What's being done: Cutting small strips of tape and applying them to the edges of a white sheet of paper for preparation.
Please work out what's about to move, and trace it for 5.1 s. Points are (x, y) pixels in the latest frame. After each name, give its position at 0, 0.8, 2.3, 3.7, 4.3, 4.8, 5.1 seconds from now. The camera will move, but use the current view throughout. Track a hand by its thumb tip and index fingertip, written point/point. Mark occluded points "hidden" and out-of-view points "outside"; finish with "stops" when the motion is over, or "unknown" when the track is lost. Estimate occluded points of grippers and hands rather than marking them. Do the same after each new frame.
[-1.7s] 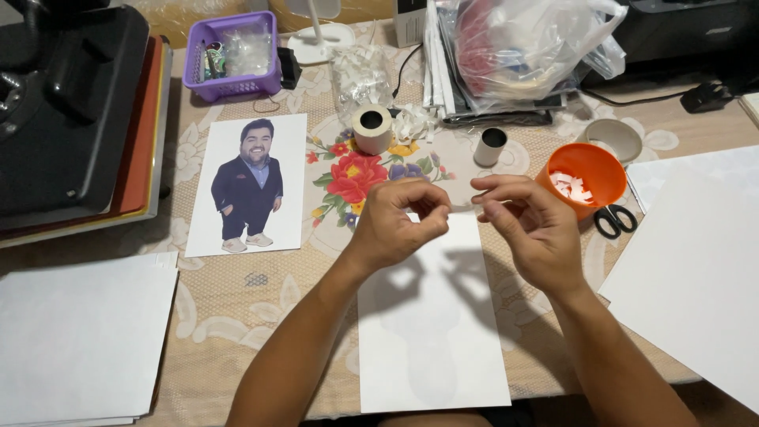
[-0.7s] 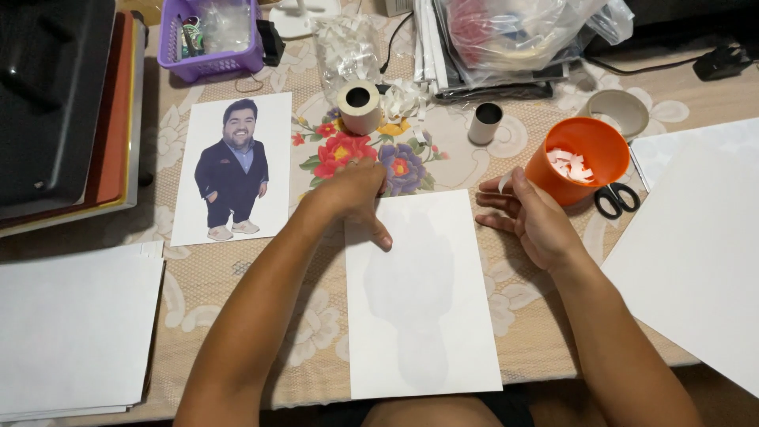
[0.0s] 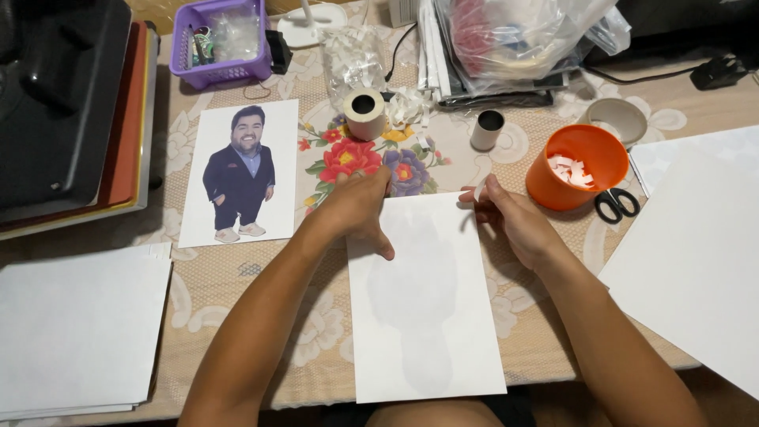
small white tape strip: (479, 190) (480, 175) (368, 167) (365, 170) (369, 179) stops
left hand: (392, 267)/(386, 200) (363, 197)/(360, 189) stops
right hand: (491, 179)/(460, 200) (489, 168)/(477, 168) (365, 174)/(359, 172) (367, 174)/(358, 175) (373, 170)/(360, 164) (373, 202)/(358, 178) (373, 201)/(361, 182)

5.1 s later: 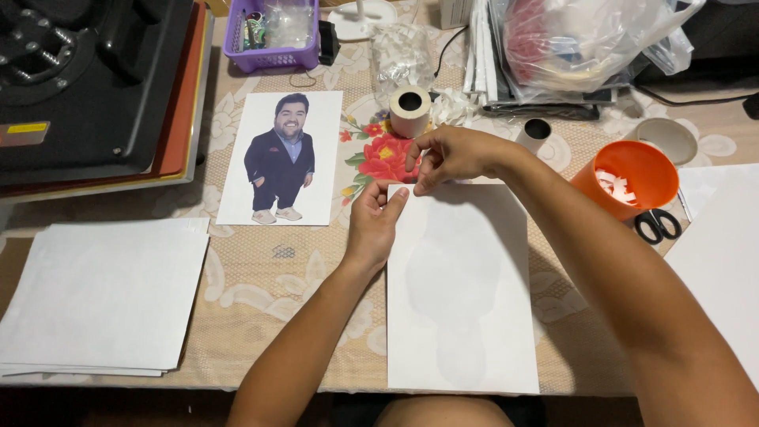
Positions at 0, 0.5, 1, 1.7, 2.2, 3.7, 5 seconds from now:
white paper sheet with faint figure showing through: (460, 285) (461, 287) (453, 281) (450, 284) (452, 283) (478, 286) (478, 286)
small white tape strip: hidden hidden hidden hidden hidden (635, 188) (595, 276)
left hand: (403, 188)/(401, 184) (404, 191)/(402, 185) (400, 191)/(395, 187) (387, 190)/(387, 181) (381, 191)/(382, 177) (541, 240)/(541, 239) (570, 284)/(570, 286)
right hand: (419, 197)/(408, 177) (418, 204)/(411, 181) (576, 136)/(582, 123) (644, 188)/(631, 197) (632, 188)/(615, 169) (650, 178)/(645, 186) (593, 267)/(602, 274)

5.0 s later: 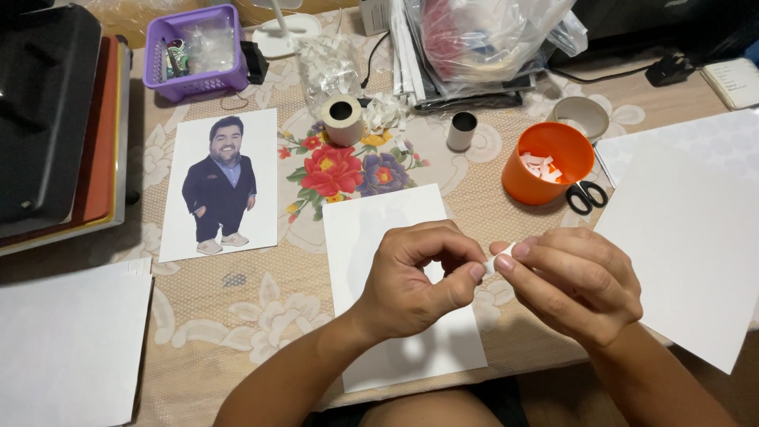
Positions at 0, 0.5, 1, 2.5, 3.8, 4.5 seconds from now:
small white tape strip: (499, 257) (497, 254) (483, 250) (454, 193) (419, 161) (417, 167)
left hand: (480, 269)/(479, 271) (481, 267)/(480, 270) (467, 255)/(475, 256) (401, 246)/(390, 191) (408, 203)/(407, 181) (408, 202)/(408, 182)
right hand: (499, 249)/(502, 256) (495, 245)/(499, 255) (498, 246)/(498, 242) (458, 184)/(444, 200) (428, 158)/(422, 151) (429, 165)/(420, 161)

